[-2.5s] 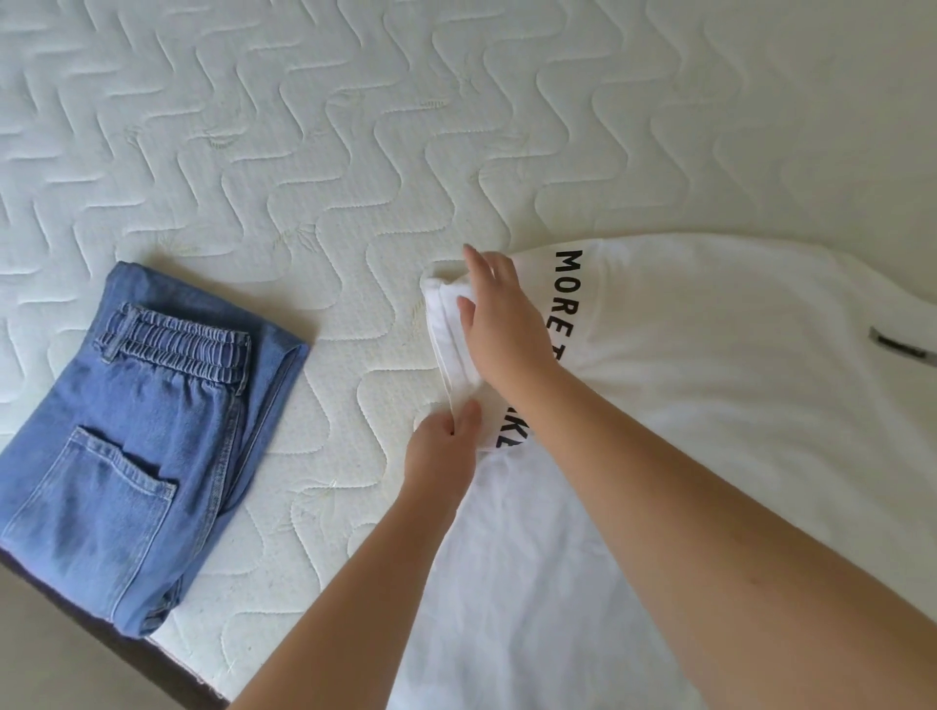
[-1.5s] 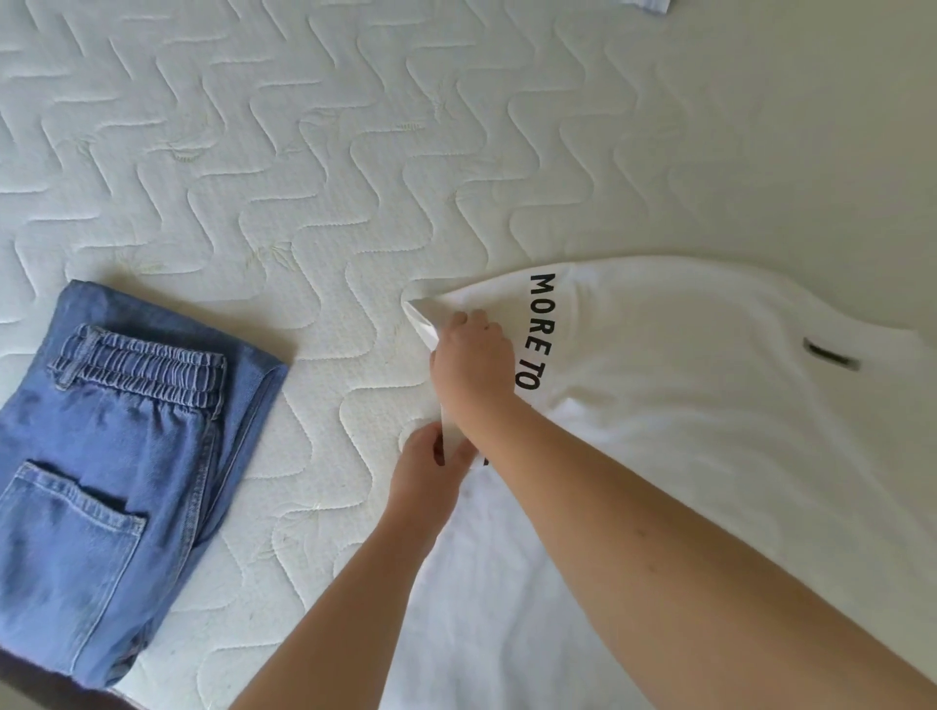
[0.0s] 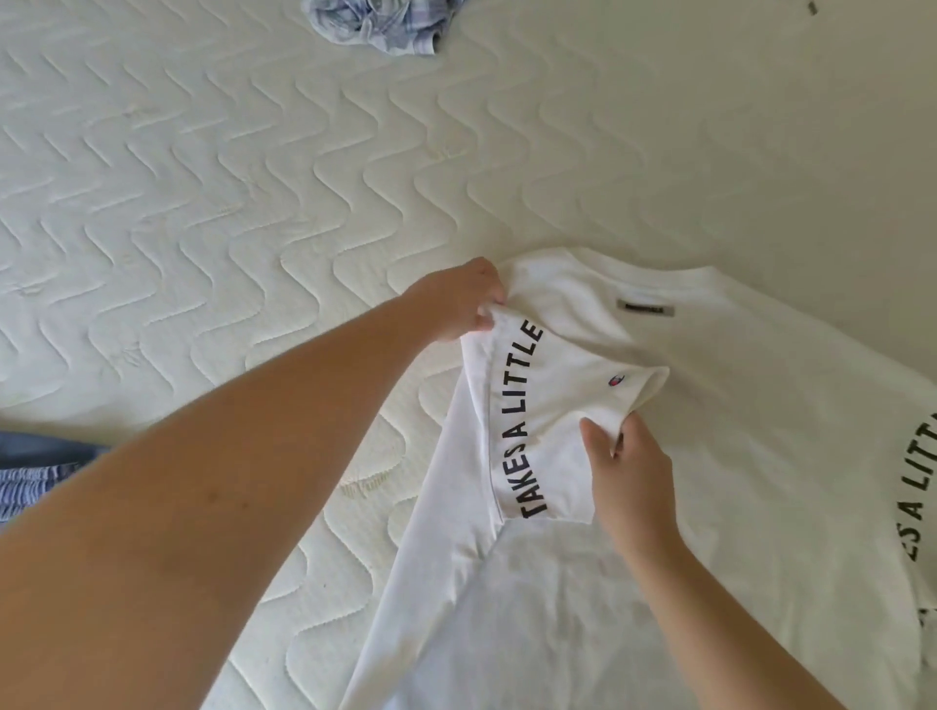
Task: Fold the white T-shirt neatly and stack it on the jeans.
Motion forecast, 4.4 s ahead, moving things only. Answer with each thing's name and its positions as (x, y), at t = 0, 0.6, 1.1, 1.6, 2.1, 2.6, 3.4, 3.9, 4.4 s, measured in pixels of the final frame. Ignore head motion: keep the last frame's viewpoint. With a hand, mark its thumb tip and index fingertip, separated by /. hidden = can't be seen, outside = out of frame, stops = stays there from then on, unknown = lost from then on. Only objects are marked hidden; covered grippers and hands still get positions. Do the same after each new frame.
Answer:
white T-shirt with black lettering: (630, 600) (648, 596) (636, 635) (652, 623) (667, 634) (673, 642) (667, 648) (658, 635) (660, 660)
left hand: (483, 318)/(498, 300) (523, 290)/(489, 267) (495, 306)/(480, 275) (436, 534)/(434, 548) (394, 675)/(390, 684) outside outside outside outside
right hand: (589, 421)/(594, 434) (633, 424)/(631, 440) (605, 467)/(627, 476) (480, 558)/(499, 597) (480, 616)/(476, 628) (454, 702)/(465, 695) outside outside outside

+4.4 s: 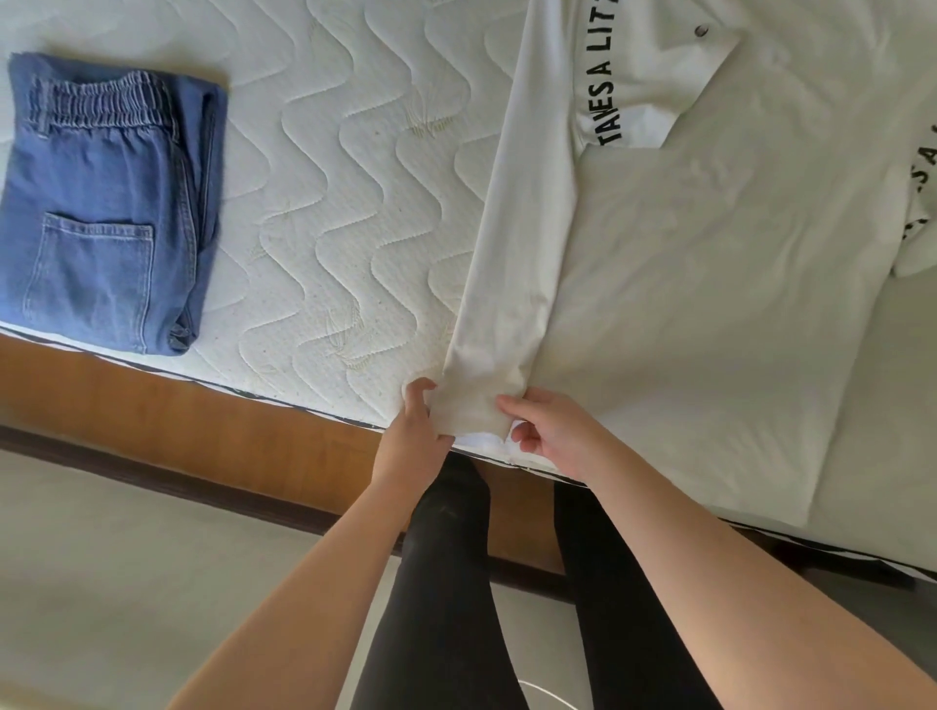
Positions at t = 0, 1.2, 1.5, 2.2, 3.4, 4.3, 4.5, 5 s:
white T-shirt with black lettering: (688, 234) (698, 230) (715, 212) (699, 152) (701, 161) (685, 224) (676, 213) (668, 231)
left hand: (443, 432)/(434, 386) (519, 228)/(522, 203) (543, 133)/(540, 83) (543, 70)/(536, 21) (531, 59)/(529, 8) (599, 153)/(625, 104) (579, 97)/(593, 79) (556, 73)/(552, 35)
right hand: (495, 400)/(491, 401) (564, 193)/(579, 199) (605, 95)/(614, 121) outside outside (689, 20)/(695, 16) (682, 22)/(665, 14) (626, 116)/(666, 63)

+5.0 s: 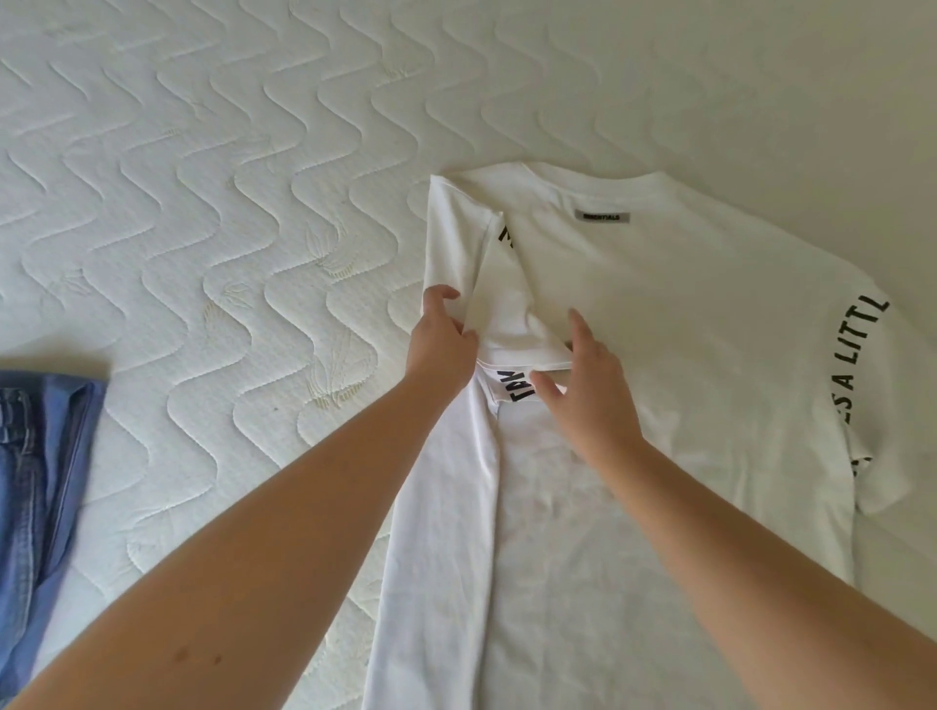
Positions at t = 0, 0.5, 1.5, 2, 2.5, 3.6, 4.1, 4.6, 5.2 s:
white T-shirt with black lettering: (608, 490) (610, 494) (633, 521) (685, 506) (715, 485) (636, 471) (637, 468) (611, 456) (599, 458)
left hand: (463, 331)/(455, 298) (495, 349)/(500, 328) (669, 407)/(680, 355) (777, 364)/(774, 302) (759, 367)/(749, 303) (685, 317)/(663, 323) (660, 253)/(651, 269) (759, 250)/(731, 222) (736, 233)/(720, 234)
right hand: (539, 371)/(568, 319) (543, 395)/(552, 396) (728, 419)/(759, 377) (928, 406)/outside outside (693, 408)/(745, 343) (699, 406)/(708, 371) (730, 386)/(764, 367) (734, 368)/(720, 385)

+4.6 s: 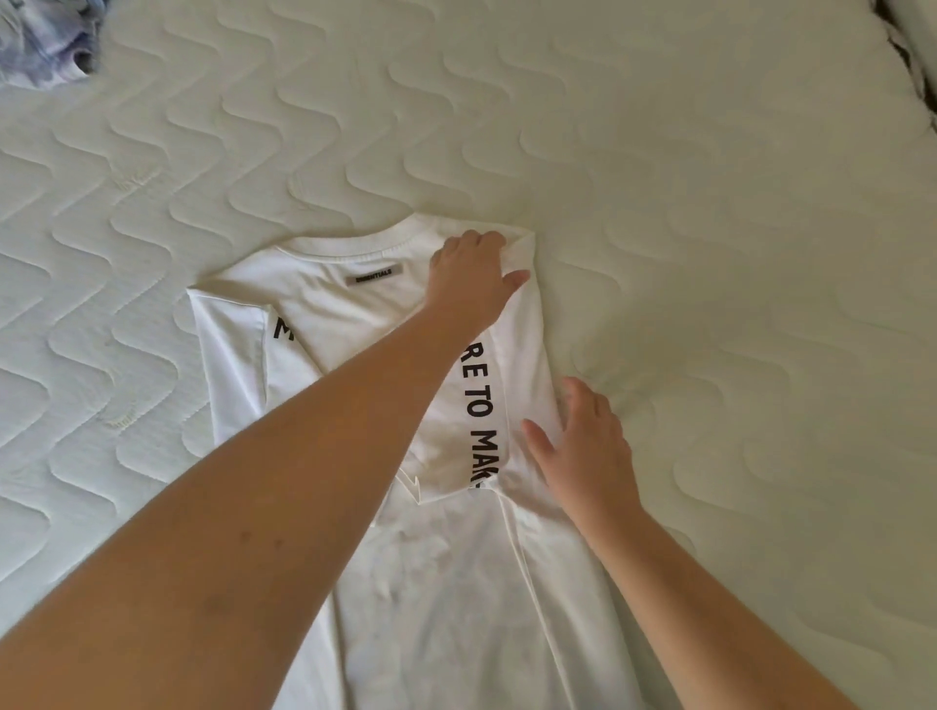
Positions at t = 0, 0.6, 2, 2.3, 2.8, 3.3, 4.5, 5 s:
white T-shirt with black lettering: (432, 527) (433, 525) (414, 536) (416, 540) (421, 533) (426, 528) (420, 552) (417, 551)
left hand: (524, 269)/(499, 243) (511, 250)/(504, 250) (401, 332)/(389, 333) (390, 339)/(375, 323) (518, 254)/(475, 227) (530, 230)/(528, 219) (536, 631)/(536, 647) outside
right hand: (529, 418)/(565, 382) (550, 383)/(549, 399) (513, 402)/(545, 401) (525, 413)/(544, 411) (533, 440)/(552, 442) (535, 438)/(557, 439) (570, 639)/(585, 622) outside

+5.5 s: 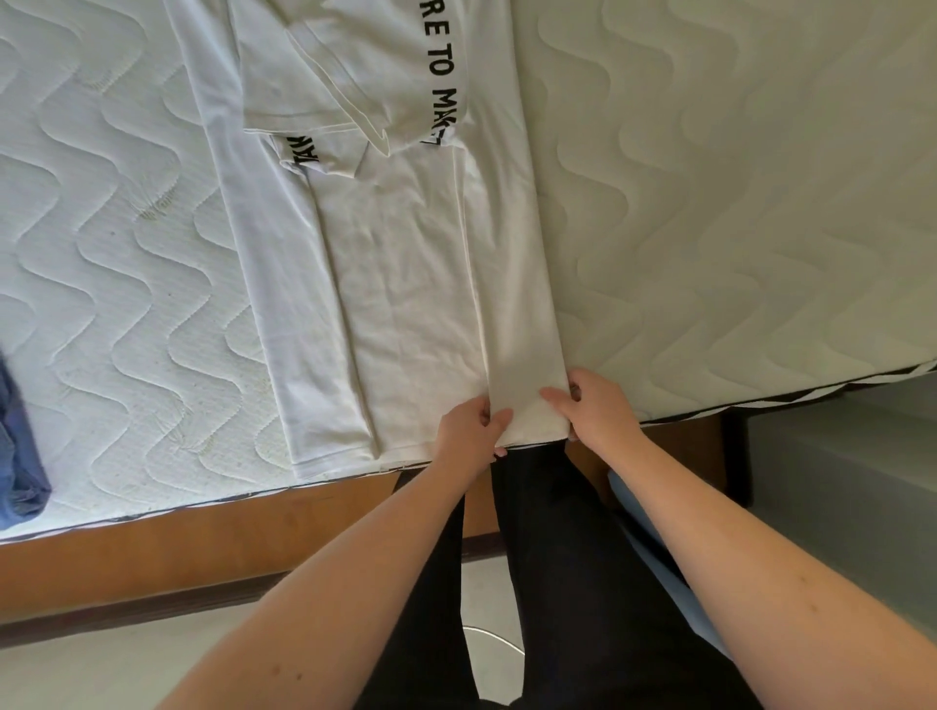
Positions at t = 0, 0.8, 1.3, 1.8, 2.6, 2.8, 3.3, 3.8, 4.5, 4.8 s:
white T-shirt with black lettering: (392, 190) (392, 194) (389, 195) (388, 192) (379, 193) (376, 195) (375, 191) (372, 178) stops
left hand: (505, 409)/(500, 409) (465, 321)/(465, 326) (488, 378)/(479, 382) (498, 418)/(474, 431) (442, 198)/(440, 220) (470, 164)/(455, 180) (457, 157)/(443, 162) (386, 110)/(367, 116) (344, 86)/(335, 35) (340, 36)/(308, 22)
right hand: (540, 386)/(549, 392) (534, 310)/(554, 310) (522, 383)/(548, 374) (549, 405)/(565, 400) (521, 208)/(530, 212) (517, 175)/(530, 177) (501, 131)/(519, 123) (490, 47)/(507, 21) outside outside

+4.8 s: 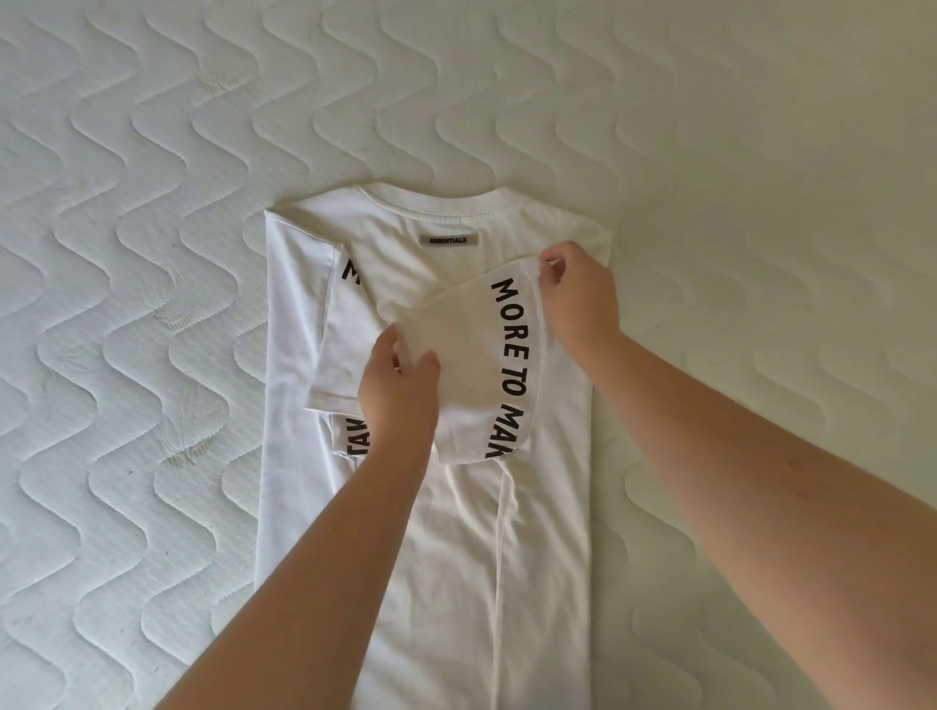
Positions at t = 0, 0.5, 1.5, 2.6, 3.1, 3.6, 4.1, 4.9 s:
white T-shirt with black lettering: (432, 483) (424, 482) (425, 485) (425, 484) (425, 484) (433, 478) (420, 502) (418, 516)
left hand: (427, 349)/(399, 322) (492, 441)/(503, 384) (484, 433)/(486, 395) (538, 381)/(526, 325) (542, 379)/(532, 322) (446, 489)/(445, 431) outside/(241, 674) outside
right hand: (546, 265)/(542, 257) (512, 285)/(522, 295) (515, 305)/(528, 272) (575, 237)/(605, 240) (603, 258)/(620, 260) (555, 506)/(575, 523) (540, 699)/(563, 696) outside

